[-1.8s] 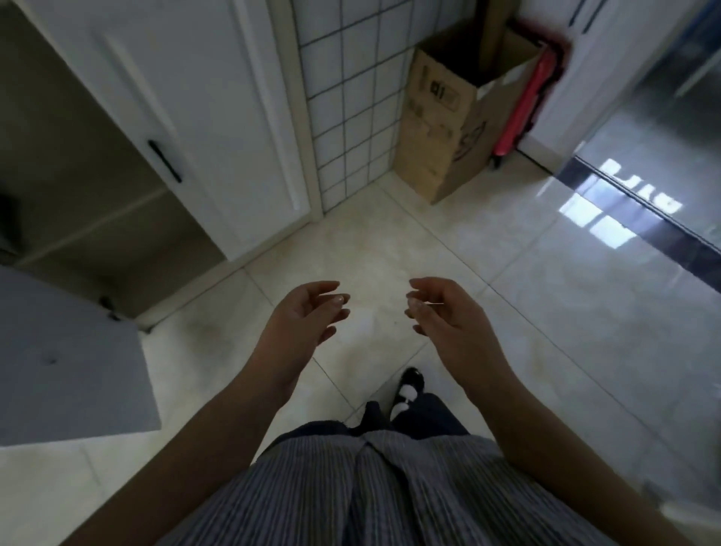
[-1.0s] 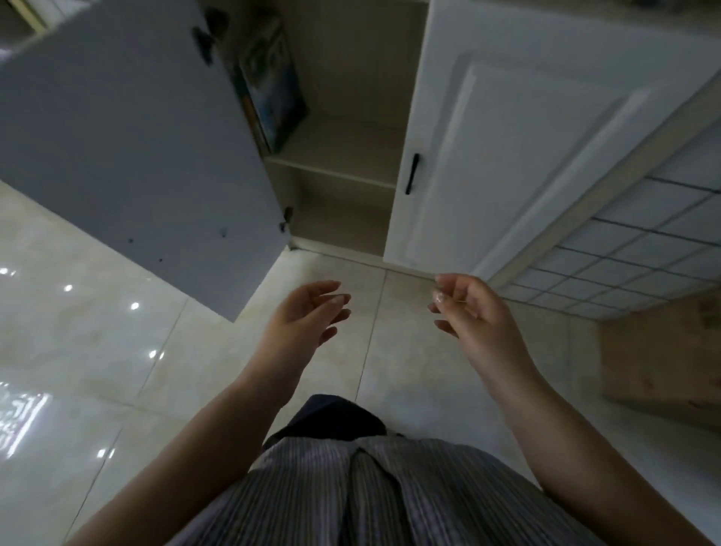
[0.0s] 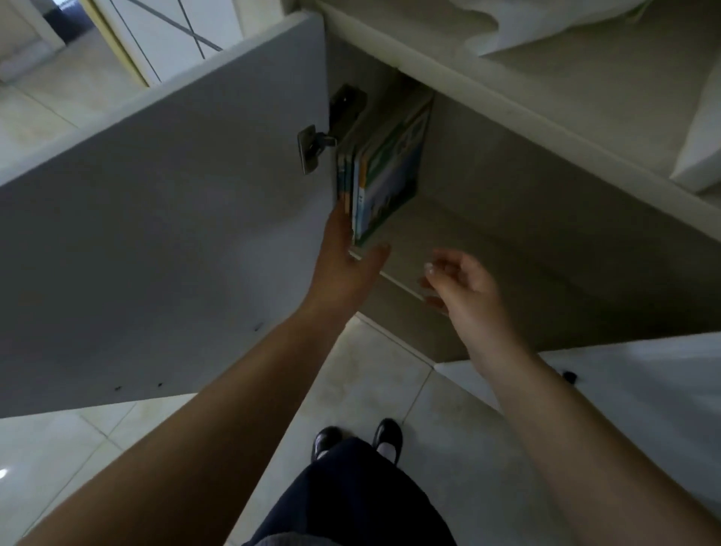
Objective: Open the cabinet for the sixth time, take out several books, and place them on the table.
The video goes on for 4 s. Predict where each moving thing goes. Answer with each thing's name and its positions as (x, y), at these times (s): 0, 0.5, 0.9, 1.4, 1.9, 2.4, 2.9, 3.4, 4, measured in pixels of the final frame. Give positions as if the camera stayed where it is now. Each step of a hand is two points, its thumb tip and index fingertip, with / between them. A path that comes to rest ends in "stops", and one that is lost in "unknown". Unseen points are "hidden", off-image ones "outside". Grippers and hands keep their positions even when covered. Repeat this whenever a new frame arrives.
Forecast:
stack of books with green math textbook on top: (385, 161) (384, 159) (390, 156) (406, 161) (422, 290) (411, 368) (439, 426) (458, 539) outside
left hand: (389, 240)/(350, 190) (379, 183)/(339, 151) (390, 186)/(350, 170) (400, 189)/(376, 184) (426, 222)/(423, 210) (410, 277)/(412, 271) (426, 333)/(441, 340) outside/(480, 496) outside
right hand: (422, 265)/(423, 256) (412, 224)/(417, 192) (417, 215)/(419, 187) (434, 229)/(434, 203) (460, 276)/(466, 263) (521, 357)/(467, 335) (550, 450)/(533, 408) outside outside

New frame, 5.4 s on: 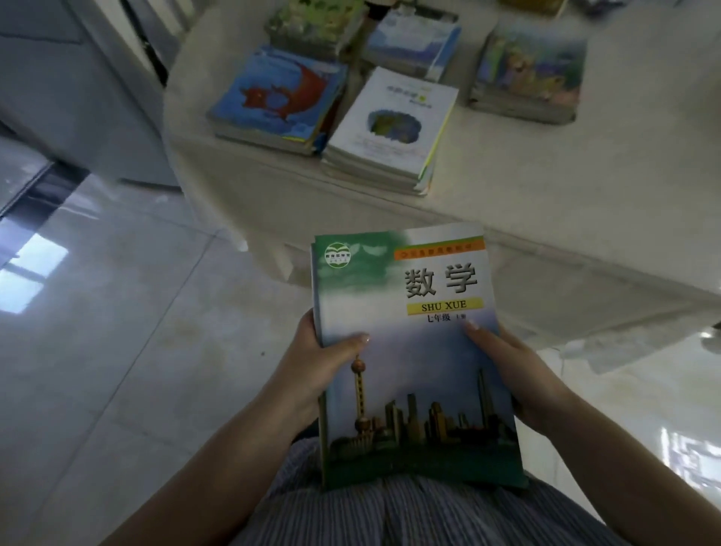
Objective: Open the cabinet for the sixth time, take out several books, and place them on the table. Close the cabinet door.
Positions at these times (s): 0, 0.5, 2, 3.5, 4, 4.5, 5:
stack of books with green math textbook on top: (412, 355) (472, 219) (547, 128) (547, 242) hidden hidden hidden
left hand: (366, 334)/(349, 304) (434, 207)/(425, 185) (499, 137)/(494, 134) (318, 501)/(286, 486) outside outside unknown
right hand: (466, 322)/(447, 303) (527, 215)/(513, 215) (558, 159)/(573, 175) (368, 430)/(333, 380) outside outside unknown

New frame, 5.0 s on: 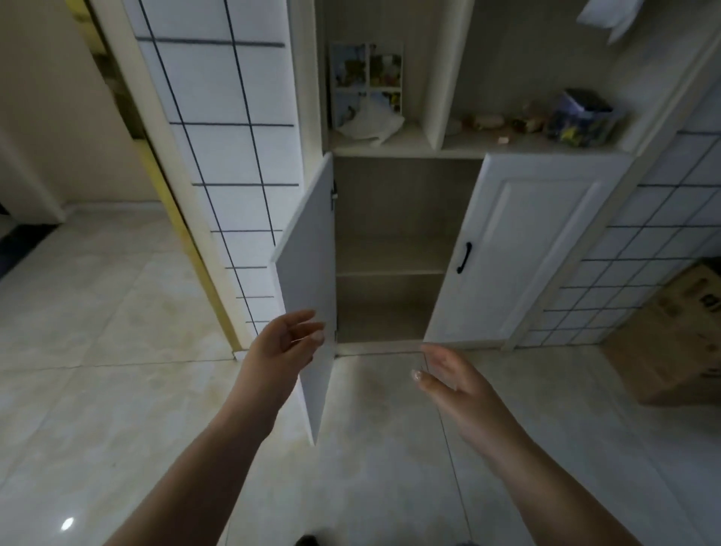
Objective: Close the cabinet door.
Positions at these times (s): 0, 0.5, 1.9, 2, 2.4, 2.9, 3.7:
white cabinet door with black handle: (309, 287) (305, 279) (395, 249) (394, 246) (392, 238) (379, 228) (371, 228)
left hand: (320, 332)/(317, 312) (285, 282)/(287, 222) (462, 209)/(466, 177) (463, 203)/(467, 172) (456, 185)/(462, 156) (452, 177)/(456, 147) (455, 179)/(459, 150)
right hand: (411, 368)/(416, 340) (282, 260)/(304, 234) (480, 203)/(472, 184) (479, 198)/(474, 177) (477, 186)/(476, 157) (464, 178)/(471, 146) (463, 172)/(470, 147)

